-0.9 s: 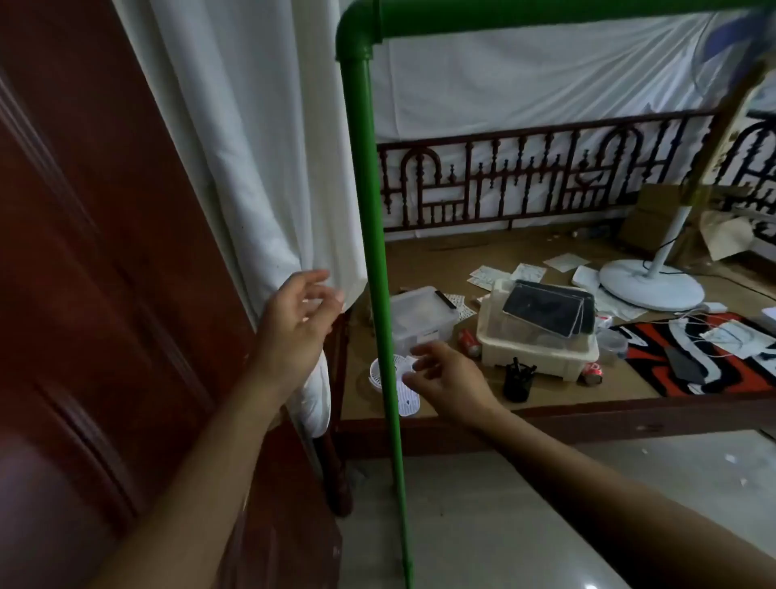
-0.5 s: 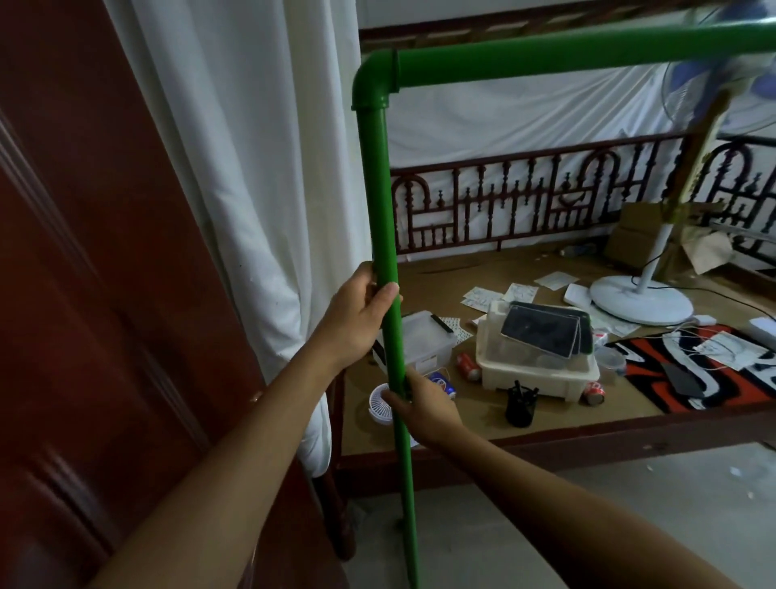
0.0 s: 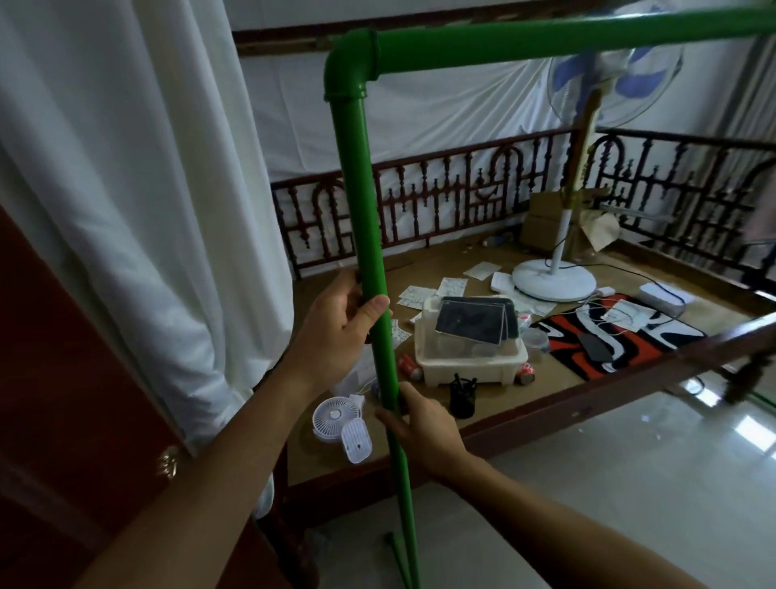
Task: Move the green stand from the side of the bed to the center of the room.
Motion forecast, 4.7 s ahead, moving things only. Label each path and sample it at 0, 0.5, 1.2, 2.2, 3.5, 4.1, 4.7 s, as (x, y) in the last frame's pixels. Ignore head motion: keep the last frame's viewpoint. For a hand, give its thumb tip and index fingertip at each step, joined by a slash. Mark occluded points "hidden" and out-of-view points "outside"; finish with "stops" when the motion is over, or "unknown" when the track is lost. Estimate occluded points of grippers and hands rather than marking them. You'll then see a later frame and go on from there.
green pipe clothes stand: (370, 255) (559, 220) outside outside outside outside hidden
left hand: (385, 295)/(384, 285) (580, 275)/(566, 262) (743, 270)/(760, 252) outside outside outside unknown
right hand: (374, 409)/(385, 402) (518, 386)/(519, 378) (649, 364)/(661, 371) outside outside outside outside

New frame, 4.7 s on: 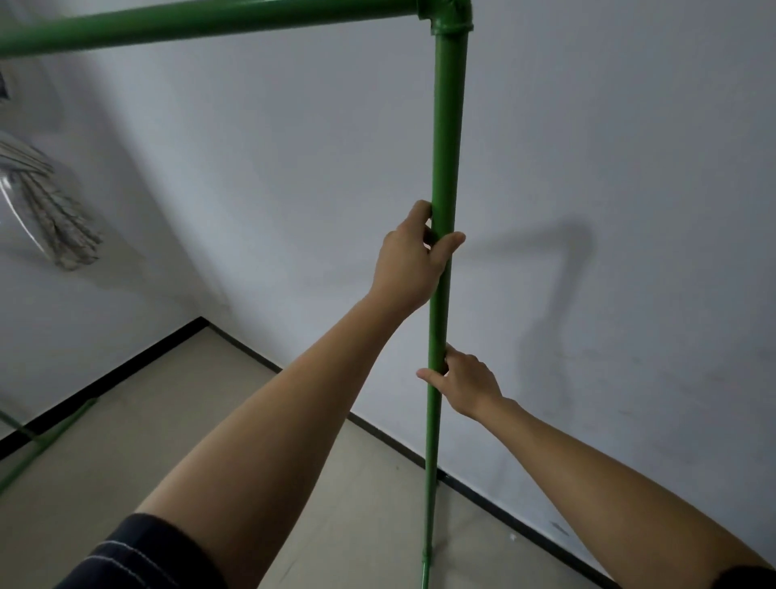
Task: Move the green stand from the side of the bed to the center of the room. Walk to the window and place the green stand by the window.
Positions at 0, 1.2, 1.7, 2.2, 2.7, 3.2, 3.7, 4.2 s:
green pipe clothes stand: (444, 213) outside outside outside outside outside outside outside
left hand: (460, 229)/(440, 222) outside outside outside outside outside outside outside
right hand: (418, 366)/(434, 362) (124, 499)/(124, 495) (46, 374)/(45, 372) outside outside outside outside outside

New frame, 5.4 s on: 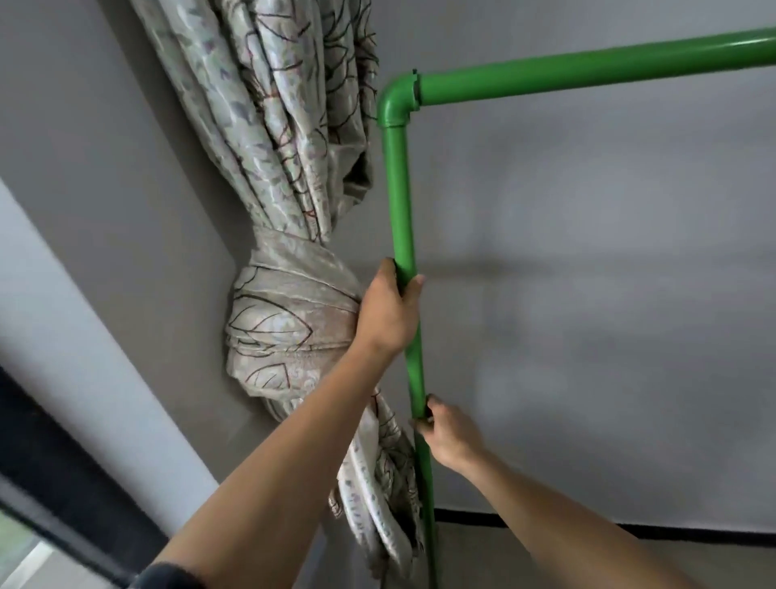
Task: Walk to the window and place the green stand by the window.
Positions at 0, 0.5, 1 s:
green pipe clothes stand: (403, 243) (391, 232) (398, 241)
left hand: (421, 274)/(405, 284) (418, 251)/(409, 255) (421, 272)/(410, 276)
right hand: (409, 419)/(418, 416) (411, 394)/(418, 386) (415, 410)/(421, 403)

